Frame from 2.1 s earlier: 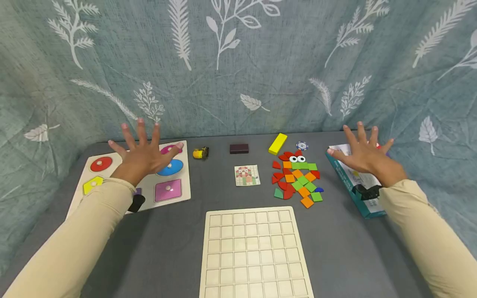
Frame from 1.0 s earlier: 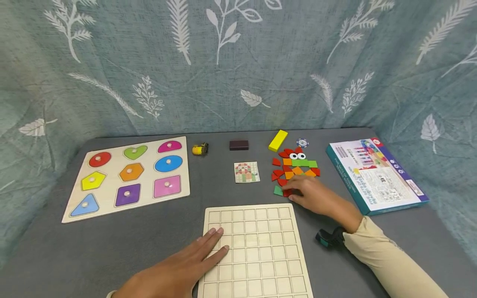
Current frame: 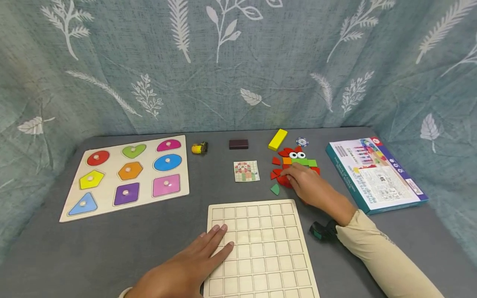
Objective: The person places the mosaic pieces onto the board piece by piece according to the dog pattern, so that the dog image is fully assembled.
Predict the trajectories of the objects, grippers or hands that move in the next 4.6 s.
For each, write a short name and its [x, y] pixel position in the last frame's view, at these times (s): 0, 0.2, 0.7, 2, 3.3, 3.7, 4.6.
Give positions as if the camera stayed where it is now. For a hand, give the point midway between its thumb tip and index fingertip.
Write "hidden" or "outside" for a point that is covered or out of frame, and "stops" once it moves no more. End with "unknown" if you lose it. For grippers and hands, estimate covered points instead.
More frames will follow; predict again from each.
red quarter-circle tile: [283, 180] [281, 183] [261, 189] [229, 214] stops
orange square tile: [289, 174] [289, 174] [289, 174] [289, 174] [289, 174] [289, 175] [267, 189]
left hand: [222, 271] [223, 270] [224, 271] [219, 287] [221, 287] [221, 287] [221, 284]
right hand: [273, 177] [269, 181] [248, 189] [220, 211] [279, 169] [277, 174] [256, 187]

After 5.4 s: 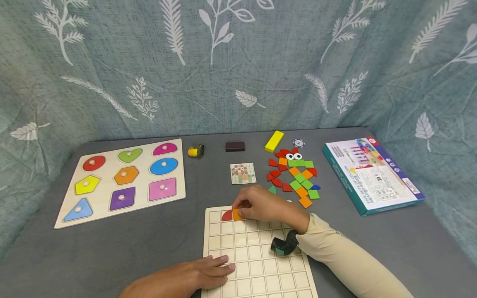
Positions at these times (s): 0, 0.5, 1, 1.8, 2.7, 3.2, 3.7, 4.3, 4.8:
red quarter-circle tile: [287, 188] [287, 188] [287, 188] [286, 187] [276, 189] [251, 215] stops
right hand: [227, 210] [229, 209] [231, 207] [272, 184] [263, 189] [239, 209] [243, 196] [262, 173] [261, 170]

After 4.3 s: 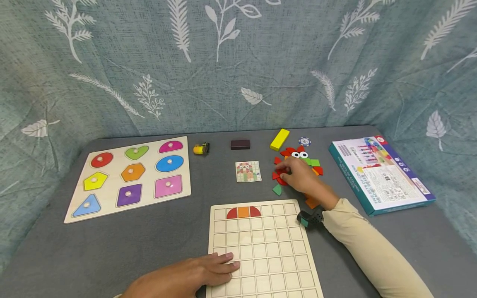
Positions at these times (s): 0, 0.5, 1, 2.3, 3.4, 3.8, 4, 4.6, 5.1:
red quarter-circle tile: [280, 171] [281, 169] [270, 169] [219, 227] stops
green square tile: [301, 184] [301, 184] [301, 184] [301, 184] [301, 184] [301, 184] [297, 187] [291, 188] [288, 190]
left hand: [220, 290] [220, 290] [221, 291] [222, 290] [225, 292] [225, 295] stops
right hand: [267, 172] [266, 169] [258, 170] [210, 223] [263, 188] [285, 180] [285, 180] [278, 185] [276, 189]

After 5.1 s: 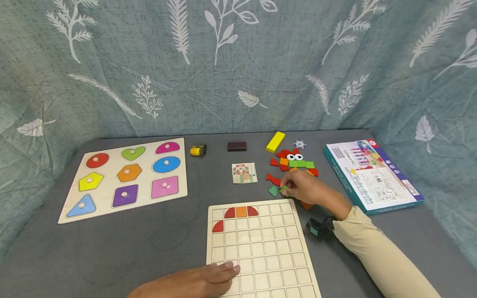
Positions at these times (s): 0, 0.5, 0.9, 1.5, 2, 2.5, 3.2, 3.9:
green square tile: [284, 190] [269, 179] [242, 200] [218, 238] stops
right hand: [272, 190] [256, 180] [231, 197] [208, 230] [207, 229] [210, 222] [261, 175] [267, 178]

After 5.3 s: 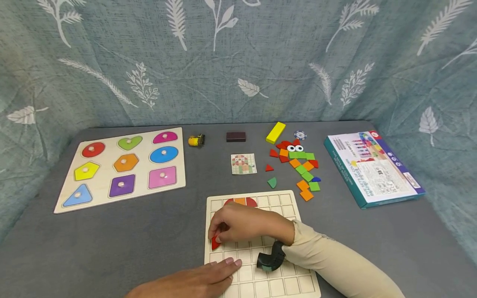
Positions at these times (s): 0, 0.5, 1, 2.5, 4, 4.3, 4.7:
right hand: [208, 235] [205, 239] [205, 241] [203, 239] [282, 148] [279, 147] [277, 148]

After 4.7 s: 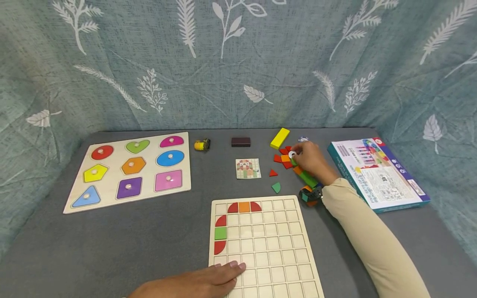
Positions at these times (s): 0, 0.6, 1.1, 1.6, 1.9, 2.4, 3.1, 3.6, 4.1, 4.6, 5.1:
round white eye tile: [292, 155] [270, 168] [242, 198] [233, 216] stops
red square tile: [288, 165] [288, 165] [288, 165] [288, 165] [288, 165] [288, 165] [288, 165] [288, 165] [288, 165] [280, 167] [266, 176]
right hand: [281, 153] [259, 167] [232, 195] [223, 212] [223, 215] [224, 213] [266, 170] [275, 162] [274, 165] [267, 167] [255, 173]

